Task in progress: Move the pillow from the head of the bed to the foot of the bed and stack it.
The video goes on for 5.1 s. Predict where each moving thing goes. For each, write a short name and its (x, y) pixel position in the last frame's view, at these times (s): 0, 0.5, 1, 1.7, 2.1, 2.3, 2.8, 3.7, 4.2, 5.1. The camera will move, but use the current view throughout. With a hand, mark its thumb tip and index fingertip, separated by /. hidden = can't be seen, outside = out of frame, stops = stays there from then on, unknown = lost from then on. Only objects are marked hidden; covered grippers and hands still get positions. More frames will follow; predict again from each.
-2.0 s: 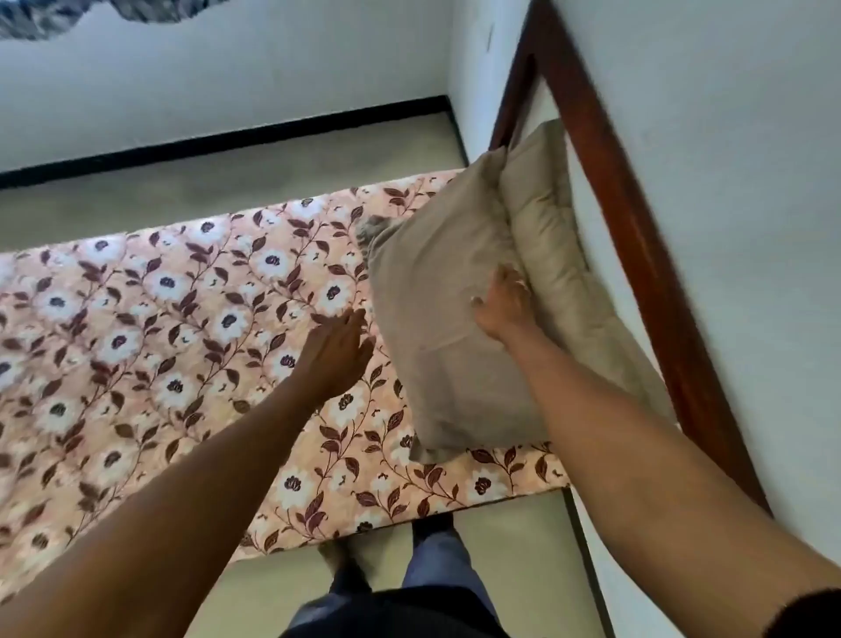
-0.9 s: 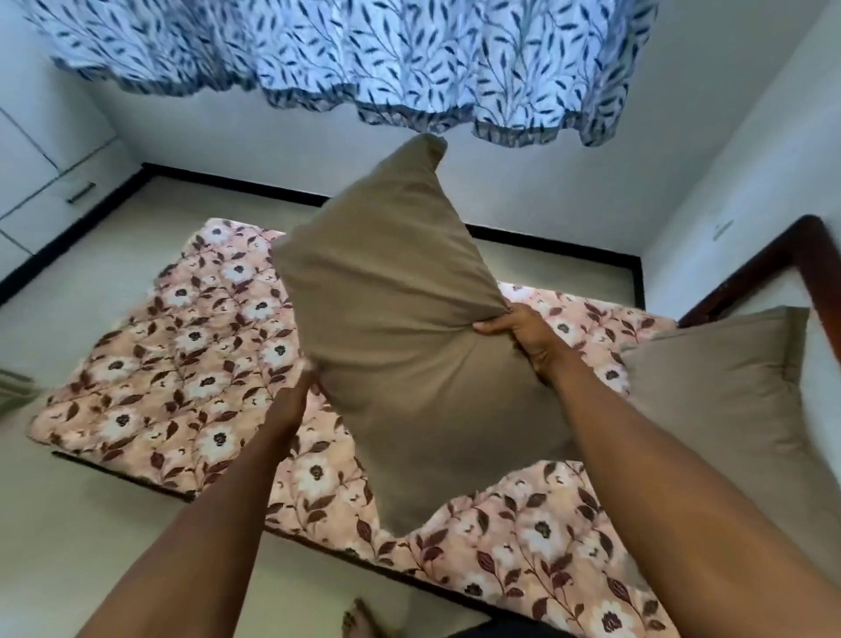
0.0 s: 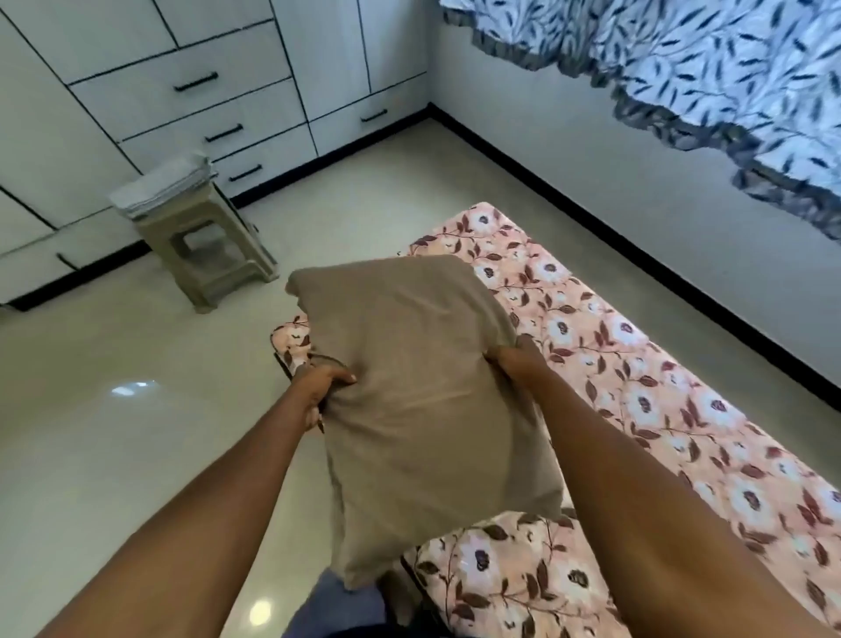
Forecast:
gray-brown pillow: (420, 401) (436, 317) (441, 304) stops
tan pillow with flanged edge: outside outside outside outside outside outside outside outside outside (521, 561)
left hand: (359, 380)/(350, 372) (388, 288)/(384, 292) (400, 286)/(398, 298) (488, 373)/(481, 381) outside outside outside outside outside (527, 623)/(517, 558)
right hand: (488, 352)/(498, 349) (484, 258)/(488, 257) (440, 282)/(448, 280) (528, 408)/(550, 396) outside outside outside outside outside outside

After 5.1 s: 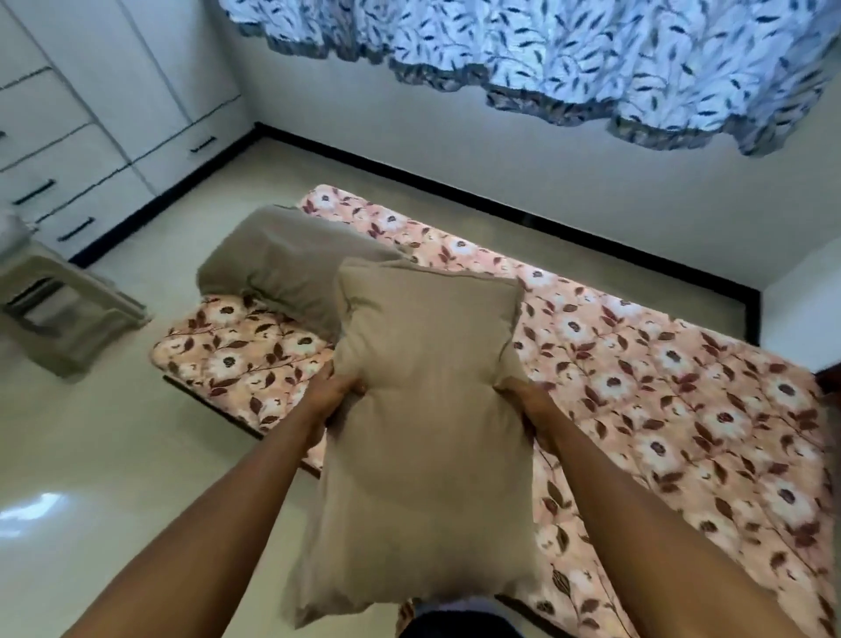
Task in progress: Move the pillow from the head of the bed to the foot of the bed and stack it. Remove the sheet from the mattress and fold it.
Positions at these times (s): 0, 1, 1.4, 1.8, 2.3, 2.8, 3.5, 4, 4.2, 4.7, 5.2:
tan pillow with flanged edge: (427, 434) (313, 256) (318, 268) (309, 254) (322, 247) stops
peach floral bed sheet: (591, 395) (591, 395) (591, 395) (591, 395) (591, 395) (591, 395) (149, 308) (145, 304) (167, 335) (185, 312) (239, 322)
left hand: (365, 389)/(359, 366) (230, 219)/(229, 230) (238, 230)/(241, 245) (186, 267)/(185, 267) (69, 321)/(70, 310) (141, 351)/(138, 350) (149, 352)/(145, 355) (154, 352)/(152, 345) (198, 342)/(198, 338) (177, 349)/(178, 348) (229, 342)/(232, 341)
right hand: (490, 383)/(496, 389) (277, 163)/(292, 161) (267, 225)/(284, 206) (260, 280)/(274, 258) (165, 298)/(182, 278) (172, 353)/(203, 331) (159, 346)/(198, 332) (175, 314)/(197, 329) (208, 302)/(209, 325) (231, 310)/(226, 328) (258, 323)/(266, 343)

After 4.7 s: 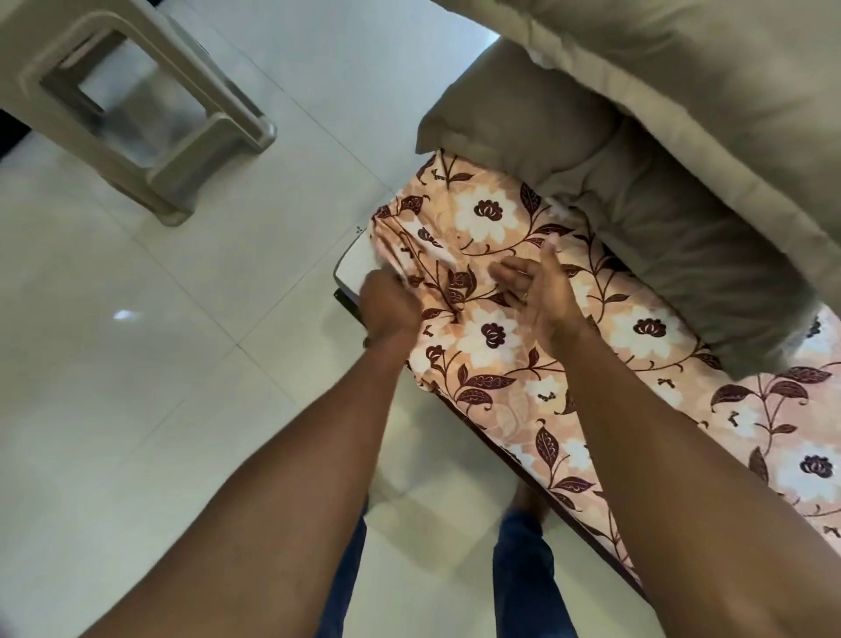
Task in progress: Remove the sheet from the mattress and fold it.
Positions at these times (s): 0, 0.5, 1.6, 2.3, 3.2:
peach floral bed sheet: (631, 349) outside hidden hidden hidden
left hand: (404, 288)/(403, 284) (549, 330)/(537, 315) outside outside outside
right hand: (552, 242)/(504, 264) (655, 319)/(617, 344) outside outside outside

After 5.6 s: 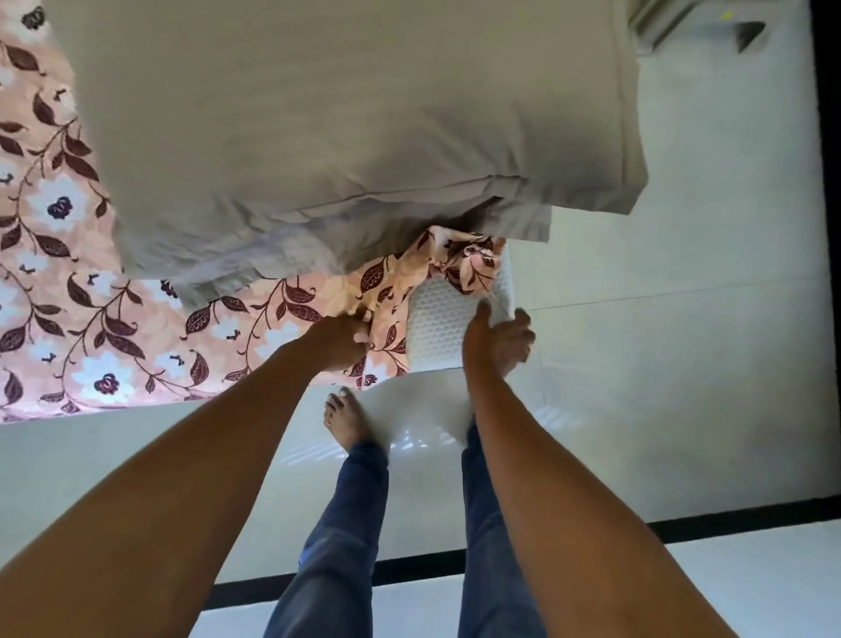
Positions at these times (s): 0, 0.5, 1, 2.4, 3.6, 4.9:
right hand: (483, 301)/(513, 310) (211, 362)/(222, 353) outside outside outside outside

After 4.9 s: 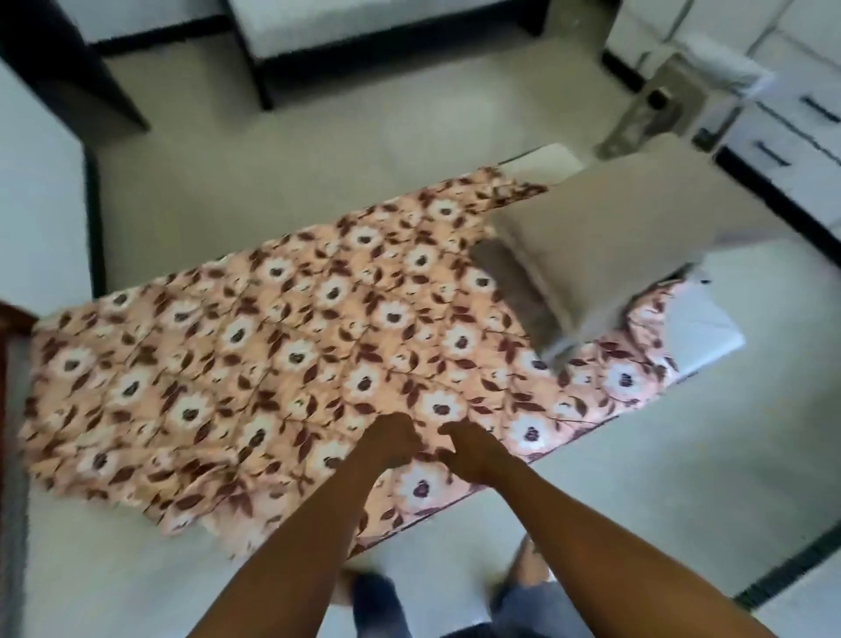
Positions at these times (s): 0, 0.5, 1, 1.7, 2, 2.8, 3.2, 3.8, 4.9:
left hand: (420, 442)/(411, 439) (777, 371)/(751, 378) outside outside outside (697, 17)/(673, 20) (589, 22)/(575, 31) (435, 41)/(421, 53) (129, 176)/(108, 197)
right hand: (439, 453)/(444, 433) outside outside outside outside (707, 4)/(685, 1) outside (416, 20)/(392, 25) (125, 153)/(93, 169)

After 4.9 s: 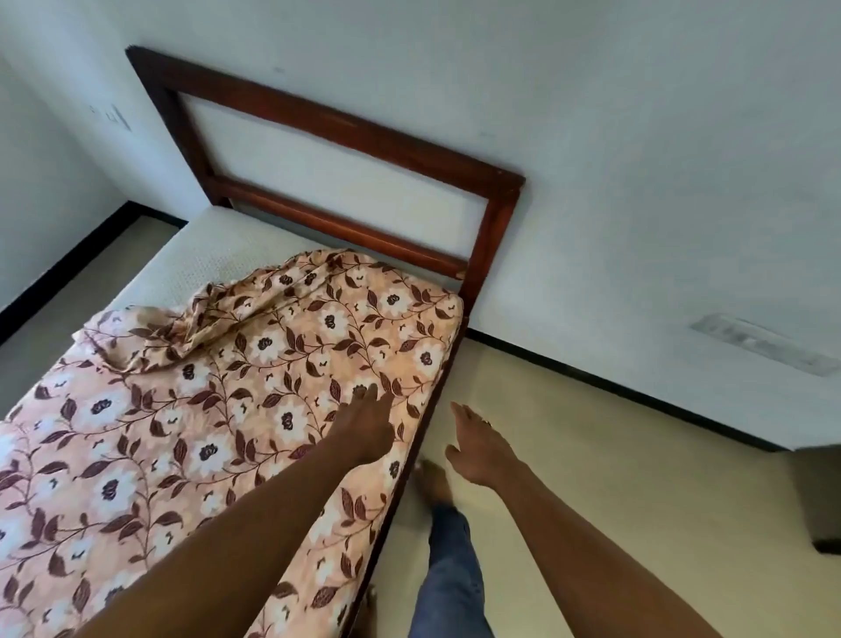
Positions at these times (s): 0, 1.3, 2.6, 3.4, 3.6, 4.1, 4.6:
peach floral bed sheet: (210, 428) (324, 331) (190, 478) (113, 602) (102, 620) outside outside
left hand: (389, 427)/(389, 392) (413, 350)/(413, 329) (300, 461)/(295, 460) outside outside outside outside
right hand: (447, 447)/(454, 402) (436, 312)/(460, 306) (347, 443)/(334, 428) (233, 430)/(276, 397) (195, 527)/(195, 531) (141, 568)/(161, 512) outside

